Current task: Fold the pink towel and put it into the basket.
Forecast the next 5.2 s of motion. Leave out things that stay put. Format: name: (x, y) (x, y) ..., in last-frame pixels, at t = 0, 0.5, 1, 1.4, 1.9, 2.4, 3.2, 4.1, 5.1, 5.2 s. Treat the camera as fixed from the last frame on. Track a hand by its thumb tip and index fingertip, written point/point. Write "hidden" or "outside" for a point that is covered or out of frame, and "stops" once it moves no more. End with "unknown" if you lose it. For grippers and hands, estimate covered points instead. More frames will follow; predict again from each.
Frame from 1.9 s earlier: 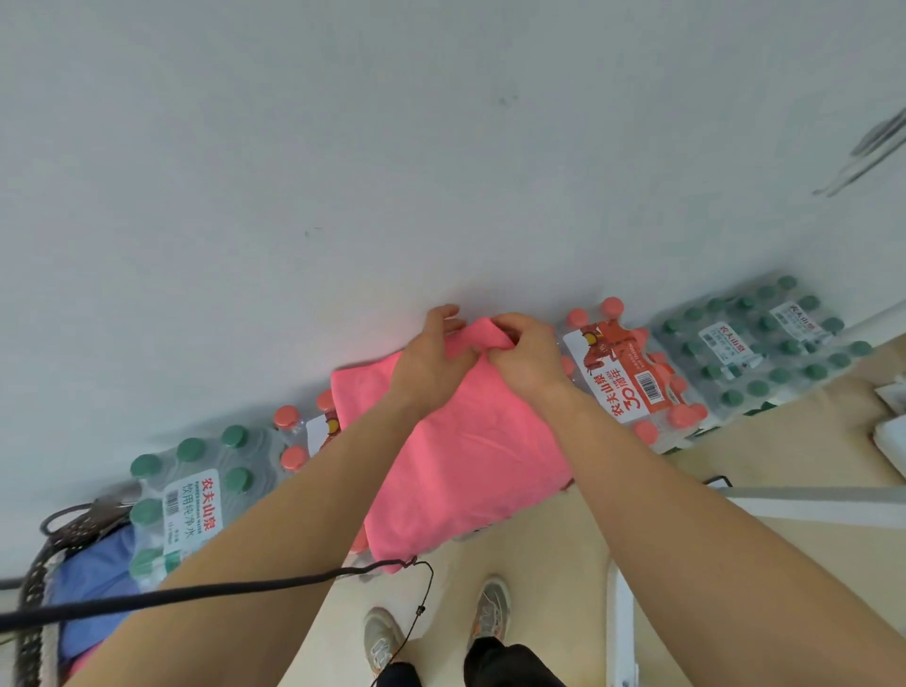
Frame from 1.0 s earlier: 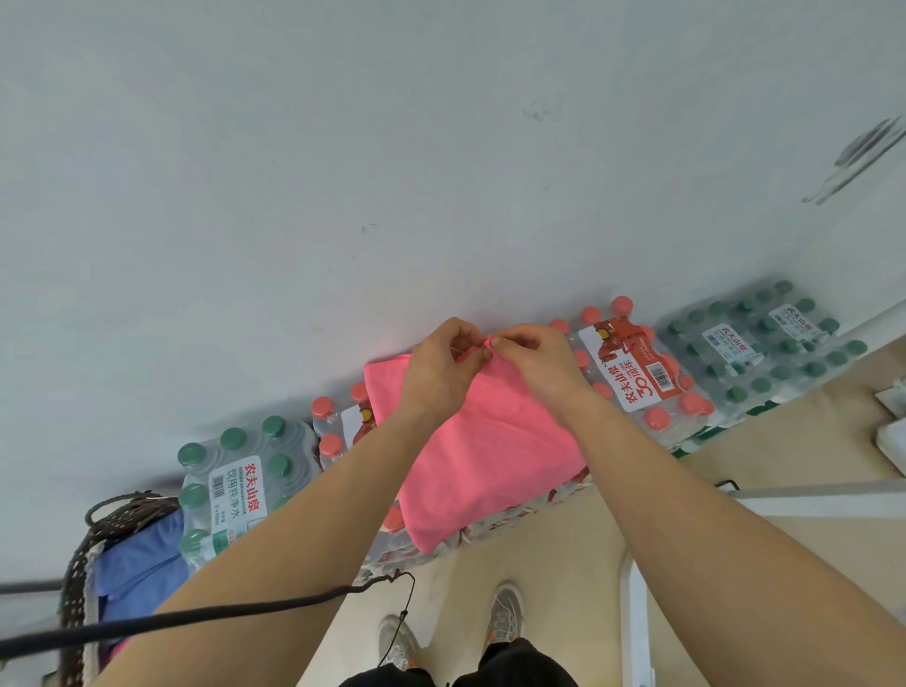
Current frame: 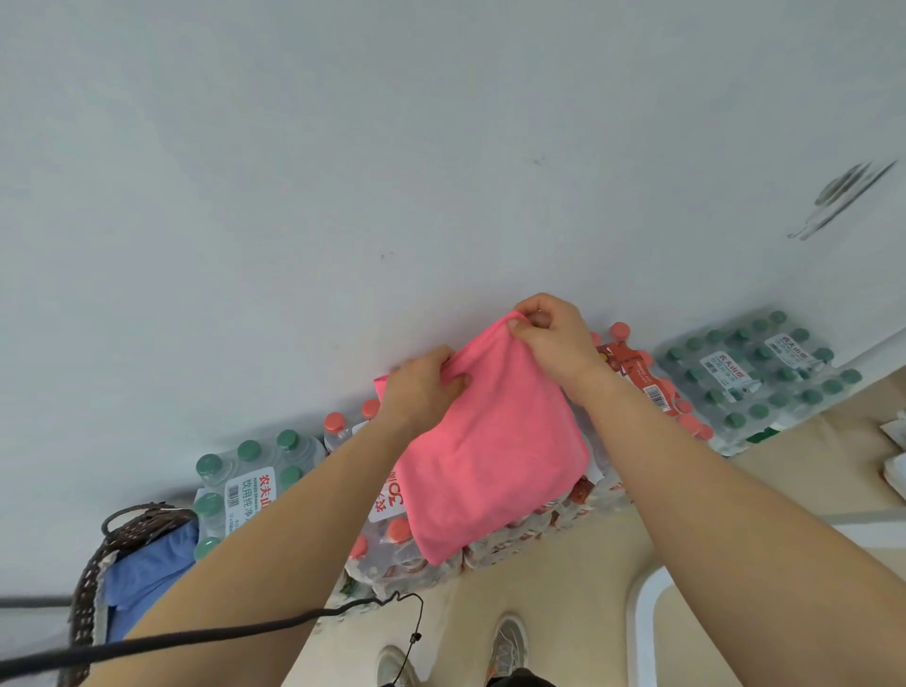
pink towel: (490, 439) (454, 418) (399, 428) (414, 529) (432, 443) (437, 427) (441, 451) stops
left hand: (465, 376)/(452, 374) (339, 371)/(342, 375) (255, 380)/(261, 394) (260, 411)/(263, 434) (322, 357)/(322, 360) (337, 397)/(337, 396) (361, 508)/(358, 515) (396, 452)/(360, 423) (388, 457)/(335, 466) (381, 458)/(336, 464)
right hand: (511, 322)/(511, 318) (525, 286)/(524, 284) (512, 329)/(513, 325) (526, 368)/(527, 367) (506, 333)/(502, 327) (525, 353)/(511, 357) (526, 457)/(534, 457) (482, 439)/(488, 397) (422, 487)/(407, 446) (424, 488)/(407, 447)

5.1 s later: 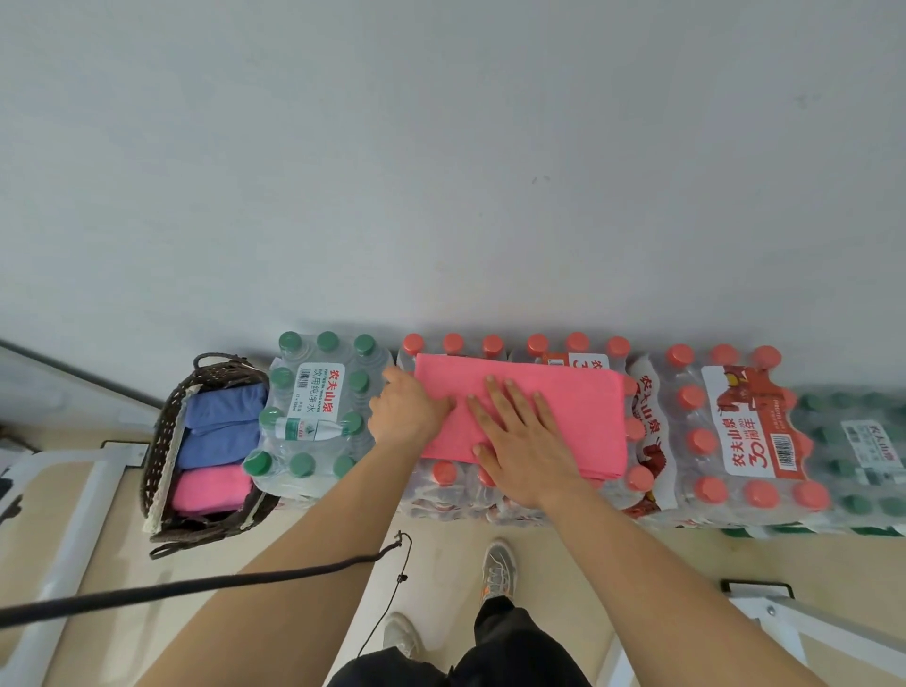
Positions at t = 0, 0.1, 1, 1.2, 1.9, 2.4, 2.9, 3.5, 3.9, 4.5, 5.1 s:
pink towel: (520, 414) (519, 414) (422, 401) (404, 391) (444, 395) (441, 397) (449, 396) (444, 398) (438, 394) (420, 393) (440, 403)
left hand: (456, 399)/(402, 387) (449, 397)/(404, 386) (341, 367)/(329, 366) (336, 348)/(324, 347) (449, 375)/(448, 357) (477, 406)/(463, 415) (424, 382)/(437, 358) (420, 391)/(407, 352) (419, 386)/(403, 388) (423, 369)/(410, 371) (439, 375)/(436, 380)
right hand: (481, 442)/(478, 395) (482, 444)/(477, 396) (428, 464)/(412, 418) (410, 465)/(390, 411) (475, 444)/(469, 412) (489, 451)/(478, 411) (446, 424)/(467, 372) (453, 443)/(452, 389) (443, 457)/(428, 416) (427, 456)/(398, 406) (452, 463)/(445, 414)

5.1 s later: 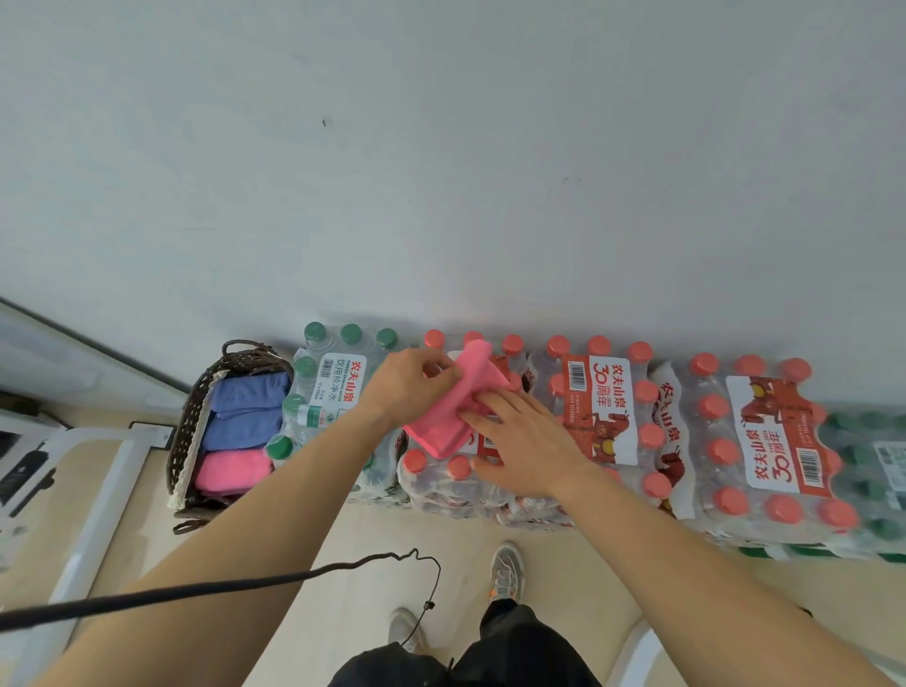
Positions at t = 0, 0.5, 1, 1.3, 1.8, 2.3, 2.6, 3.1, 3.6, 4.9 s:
pink towel: (459, 398) (464, 421) (457, 405) (460, 411) (470, 407) (464, 417) (472, 413) (474, 416) (477, 427) (230, 449)
left hand: (459, 371)/(456, 375) (467, 404)/(458, 399) (466, 407)/(431, 380) (449, 382)/(446, 372) (446, 401)/(439, 394) (437, 372)/(441, 382) (428, 377)/(427, 386) (447, 372)/(440, 384) (479, 434)/(446, 407) (213, 443)/(201, 434)
right hand: (468, 458)/(463, 410) (475, 396)/(458, 362) (483, 400)/(473, 362) (459, 357)/(466, 364) (471, 371)/(462, 368) (462, 357)/(475, 354) (463, 359)/(455, 331) (461, 362)/(464, 347) (488, 425)/(488, 394) (244, 447)/(263, 421)

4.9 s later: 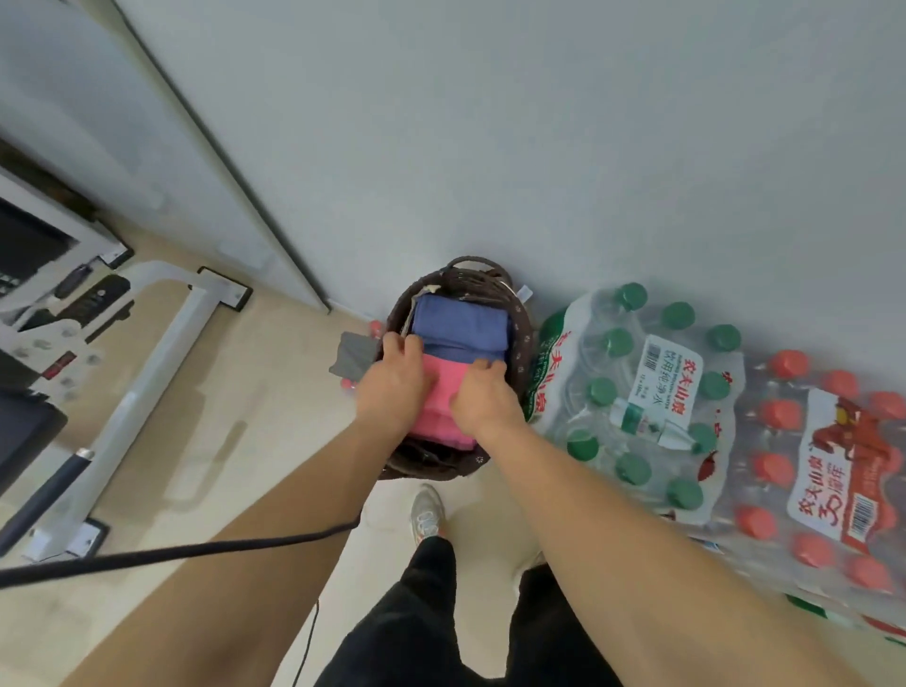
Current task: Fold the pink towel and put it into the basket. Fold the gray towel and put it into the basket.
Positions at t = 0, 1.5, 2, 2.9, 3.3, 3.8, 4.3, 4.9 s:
pink towel: (442, 392) (426, 407) stops
left hand: (424, 379)/(410, 362) (392, 371)/(399, 361) (254, 563)/(243, 523) outside outside unknown
right hand: (463, 398)/(482, 369) (499, 378)/(486, 362) (392, 515)/(385, 484) outside outside unknown

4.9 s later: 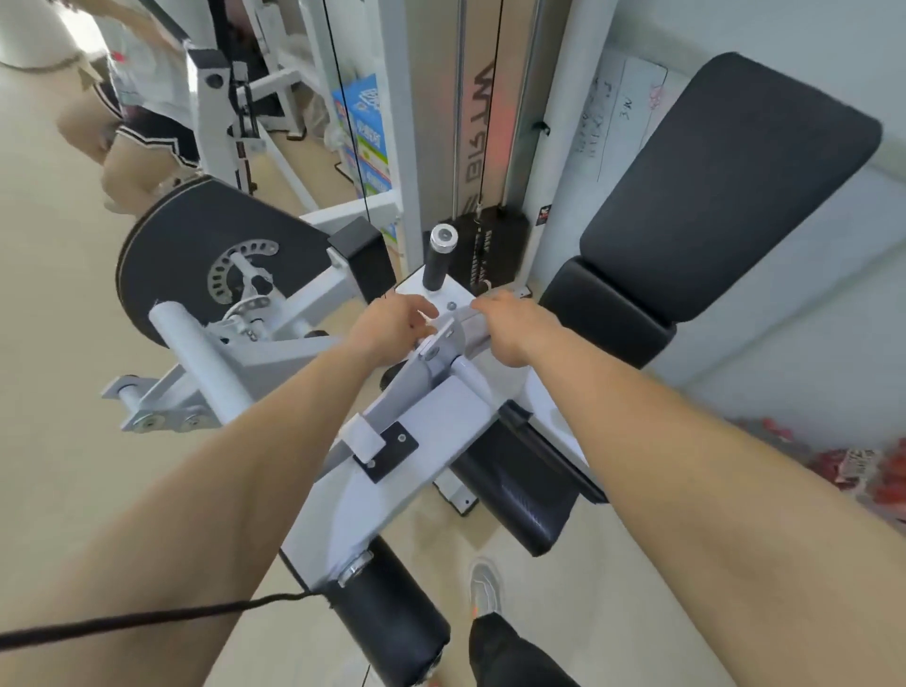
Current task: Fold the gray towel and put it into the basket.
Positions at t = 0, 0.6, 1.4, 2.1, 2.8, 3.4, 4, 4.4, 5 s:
gray towel: (466, 329) (453, 337) (478, 312) outside outside outside outside outside outside
left hand: (422, 326)/(431, 315) (427, 332)/(438, 325) (488, 287)/(490, 258) outside outside outside outside outside outside
right hand: (503, 338)/(474, 299) (484, 326)/(472, 310) (501, 274)/(504, 261) outside outside outside outside outside outside

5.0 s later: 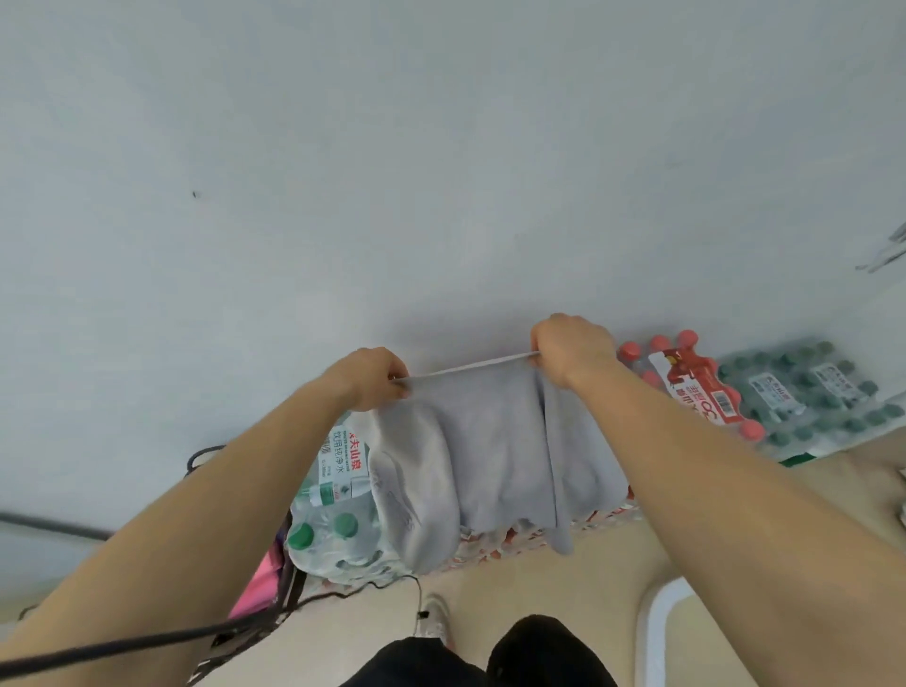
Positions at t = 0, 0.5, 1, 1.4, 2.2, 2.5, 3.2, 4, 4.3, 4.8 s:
gray towel: (488, 453) (494, 426) (469, 432) (455, 432) (455, 432) (469, 424) (523, 429) (526, 441) (532, 445) (485, 439)
left hand: (401, 389)/(393, 394) (352, 370)/(351, 383) (342, 423)/(320, 400) (367, 475)/(326, 437) (480, 411)/(472, 388) (551, 400)/(554, 382) (612, 384)/(615, 388) (628, 339)/(617, 337) (616, 328)/(623, 326) (524, 382)/(527, 384)
right hand: (538, 351)/(540, 346) (569, 349)/(564, 350) (487, 379)/(482, 368) (386, 485)/(364, 450) (554, 402)/(555, 378) (594, 429)/(601, 405) (631, 408)/(627, 387) (633, 419)/(643, 434) (676, 409)/(677, 418) (578, 392)/(570, 391)

